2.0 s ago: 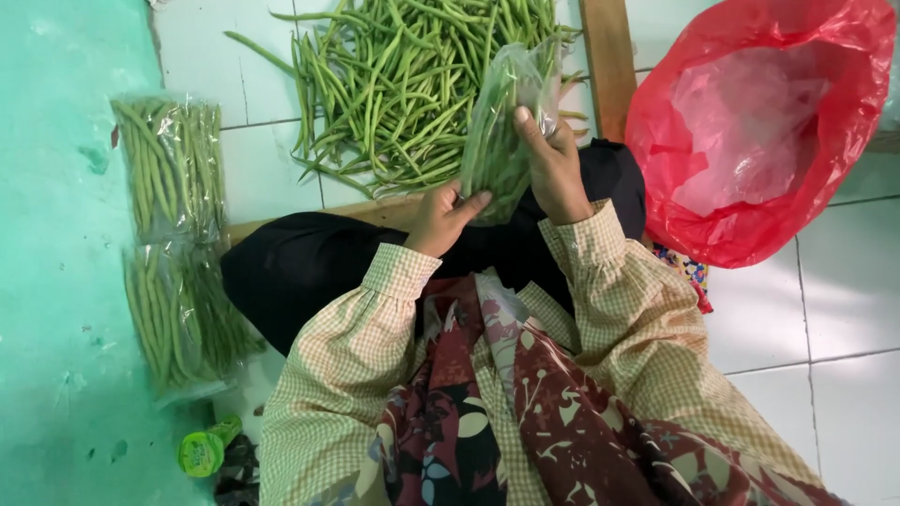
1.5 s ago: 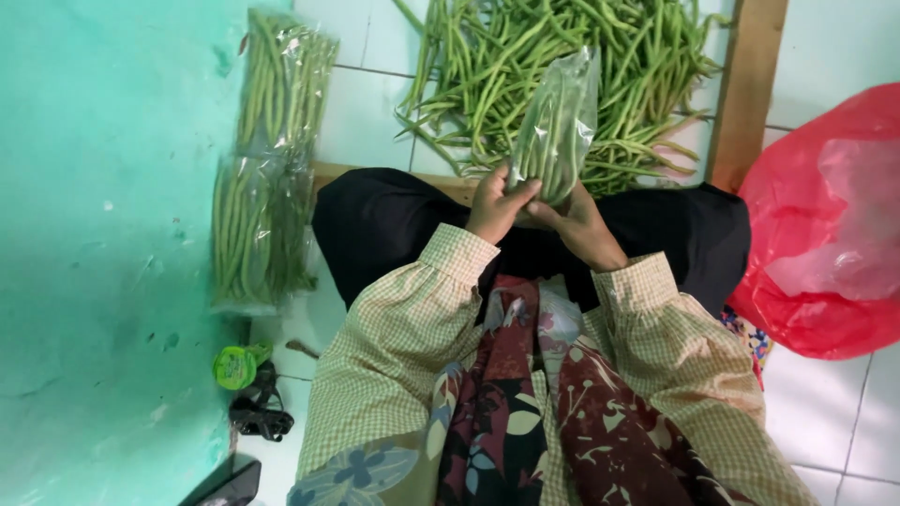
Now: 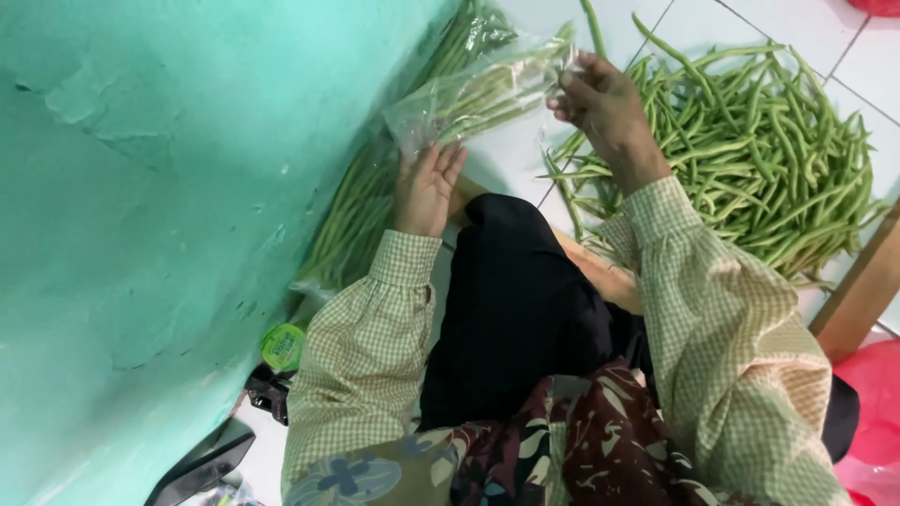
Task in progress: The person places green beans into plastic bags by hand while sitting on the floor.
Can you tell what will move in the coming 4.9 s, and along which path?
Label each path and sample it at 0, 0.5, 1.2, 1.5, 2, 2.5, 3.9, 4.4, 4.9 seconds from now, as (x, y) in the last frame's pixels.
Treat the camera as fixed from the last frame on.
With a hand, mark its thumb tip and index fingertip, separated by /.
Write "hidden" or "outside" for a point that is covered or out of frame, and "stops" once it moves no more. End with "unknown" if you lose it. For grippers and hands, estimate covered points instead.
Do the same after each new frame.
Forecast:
clear plastic bag full of green beans: (485, 87) (451, 61) (445, 74) stops
left hand: (432, 144)/(419, 120) (476, 147)/(466, 92) (535, 183)/(534, 132) (609, 286)/(635, 245) (576, 243)/(577, 190) (670, 266)/(675, 214) (649, 300)/(642, 290) (838, 477)/outside (820, 414)/(842, 408)
right hand: (569, 75)/(565, 64) (481, 78)/(481, 14) (586, 169)/(577, 148) (676, 282)/(676, 256) (710, 299)/(733, 283) (720, 286)/(717, 274) (823, 376)/(844, 382) (815, 410)/(857, 417) (864, 448)/(859, 423)

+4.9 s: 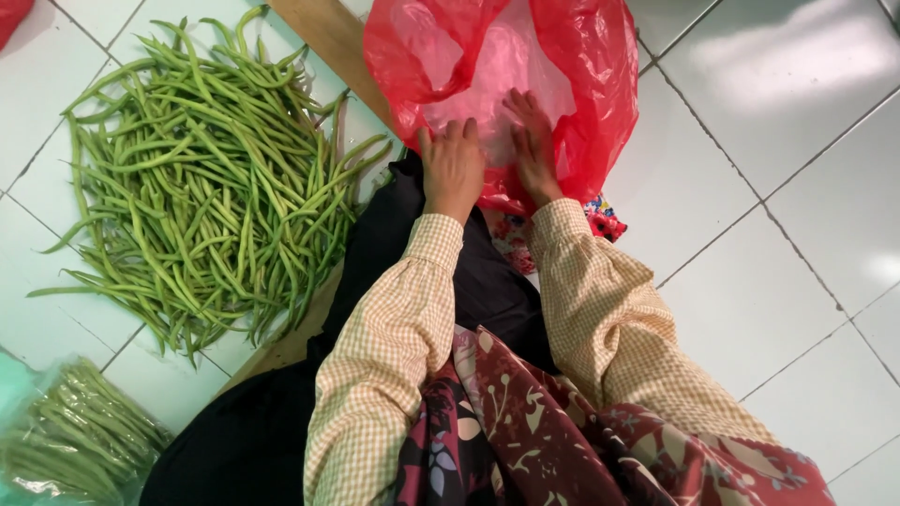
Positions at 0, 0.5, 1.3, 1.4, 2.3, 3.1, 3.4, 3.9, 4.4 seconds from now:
clear plastic bag: hidden (507, 124) (478, 146) (443, 178) (214, 382) (173, 382) (177, 381) (138, 389) (130, 409)
green bean: hidden hidden hidden hidden hidden hidden hidden (189, 266) (224, 251)
left hand: (476, 149)/(472, 126) (460, 135)/(464, 111) (475, 178)/(412, 97) (450, 185)/(385, 112) (243, 382)/(175, 362) (140, 398)/(144, 377) (132, 404)/(146, 379) (144, 402)/(133, 398) (123, 420)/(115, 411)
right hand: (516, 124)/(502, 101) (540, 106)/(528, 87) (497, 162)/(481, 168) (460, 206)/(444, 200) (239, 357)/(221, 357) (292, 243)/(261, 243) (290, 226)/(283, 228) (214, 244)/(200, 234) (243, 282)/(235, 266)

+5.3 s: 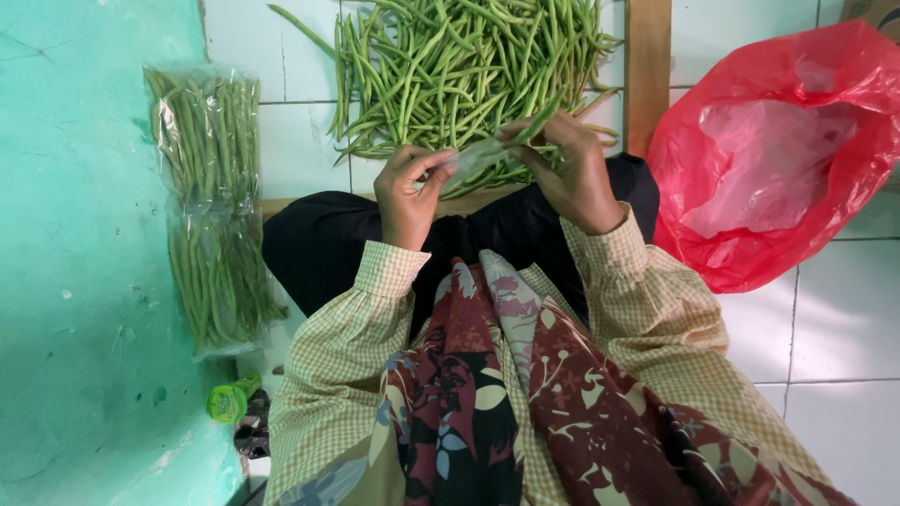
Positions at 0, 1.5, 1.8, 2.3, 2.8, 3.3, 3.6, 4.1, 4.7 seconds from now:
clear plastic bag: (471, 162) (432, 147) (438, 149) (443, 149) (462, 156) (459, 159) (459, 162) (447, 151) (439, 151)
green bean: hidden (542, 104) (568, 108) (563, 116) (600, 142) hidden hidden hidden hidden
left hand: (455, 161)/(452, 149) (410, 160)/(411, 148) (415, 159)/(417, 148) (420, 161)/(420, 150) (439, 166)/(437, 161) (444, 167)/(444, 160) (439, 167)/(441, 160) (418, 162)/(420, 153) (417, 163)/(417, 154)
right hand: (504, 149)/(500, 130) (574, 96)/(578, 87) (624, 99)/(622, 87) (576, 120)/(569, 104) (488, 144)/(493, 142) (500, 143)/(497, 160) (493, 132)/(490, 144) (491, 143)/(492, 136) (531, 158)/(533, 134)

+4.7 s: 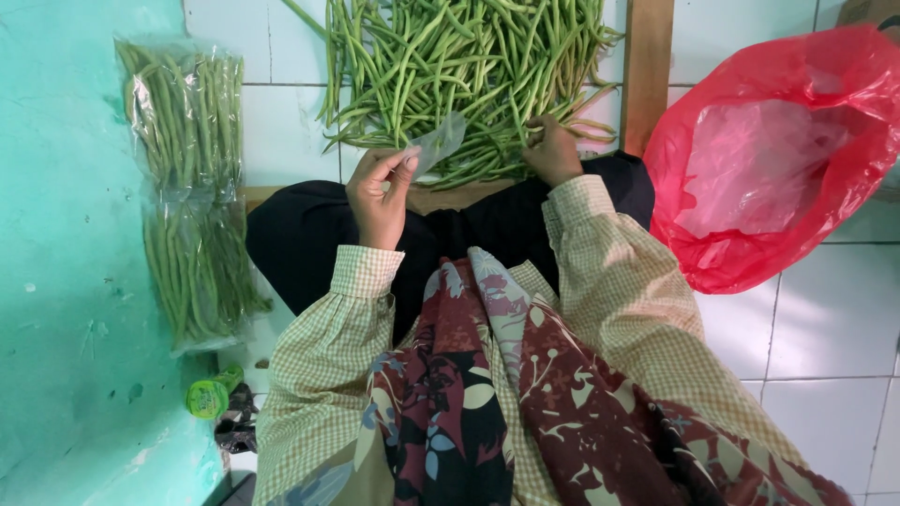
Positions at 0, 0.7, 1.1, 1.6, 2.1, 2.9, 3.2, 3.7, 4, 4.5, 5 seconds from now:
clear plastic bag: (439, 143) (453, 146) (458, 150) (457, 152) (448, 150) (452, 148) (453, 152) (454, 155) (453, 149) (446, 148) (437, 149)
green bean: hidden (631, 102) (529, 133) hidden hidden hidden hidden hidden hidden hidden hidden
right hand: (527, 151)/(531, 127) (562, 122)/(562, 109) (486, 145)/(480, 123) (503, 126)/(492, 106) (543, 138)/(551, 113) (616, 85)/(619, 76) (636, 96)/(645, 93) (479, 145)/(478, 136) (493, 133)/(499, 108) (498, 134)/(493, 117) (495, 145)/(496, 141)

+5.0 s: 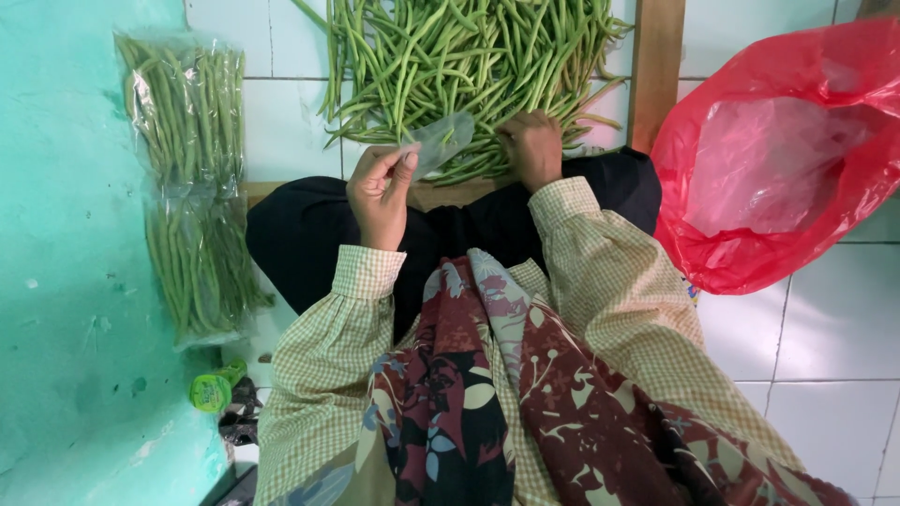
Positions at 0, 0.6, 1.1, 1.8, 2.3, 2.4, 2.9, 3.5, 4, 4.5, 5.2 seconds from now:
clear plastic bag: (440, 142) (453, 142) (460, 143) (467, 141) (479, 189) (486, 185) (473, 149) (479, 147) (466, 148) (475, 155) (433, 172)
green bean: hidden (573, 104) (497, 126) hidden hidden hidden hidden hidden hidden hidden hidden
left hand: (417, 152)/(416, 142) (425, 155)/(428, 144) (431, 153)/(431, 143) (440, 158)/(442, 148) (465, 190)/(486, 184) (477, 208)/(488, 211) (479, 189)/(467, 172) (479, 190)/(465, 176) (452, 167)/(453, 165) (448, 168)/(455, 182) (440, 181)/(445, 177)
right hand: (500, 138)/(501, 134) (654, 88)/(649, 85) (542, 111)/(539, 106) (460, 155)/(472, 104) (503, 142)/(489, 150) (498, 138)/(477, 131) (487, 152)/(489, 136) (491, 147)/(491, 140) (487, 148)/(492, 137) (476, 164)/(496, 172) (524, 121)/(526, 111)

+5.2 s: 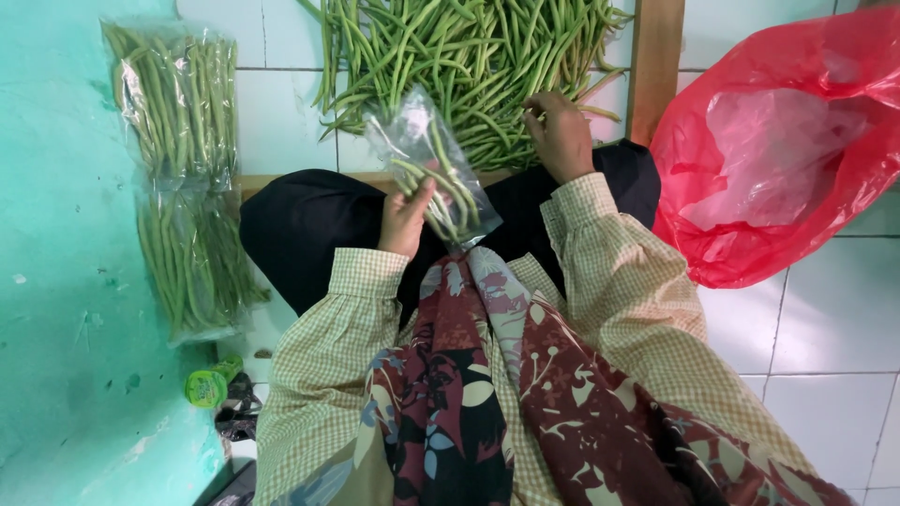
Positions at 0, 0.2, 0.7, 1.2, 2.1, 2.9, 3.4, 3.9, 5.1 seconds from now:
clear plastic bag: (432, 169) (413, 163) (410, 172) (395, 167) (442, 167) (443, 159) (379, 158) (359, 163) (382, 169)
green bean: hidden hidden hidden hidden (602, 80) (462, 147) hidden hidden hidden
left hand: (439, 177)/(444, 173) (411, 174)/(404, 155) (430, 179)/(419, 161) (420, 173)/(412, 153) (450, 189)/(443, 181) (442, 186)/(439, 165) (400, 165)/(398, 154) (378, 167)/(368, 152) (402, 175)/(401, 160)
right hand: (524, 116)/(526, 106) (526, 137)/(524, 130) (521, 138)/(511, 124) (537, 117)/(532, 99) (581, 84)/(601, 66) (482, 150)/(486, 128) (466, 168)/(460, 148) (487, 144)/(482, 139) (517, 120)/(514, 99)

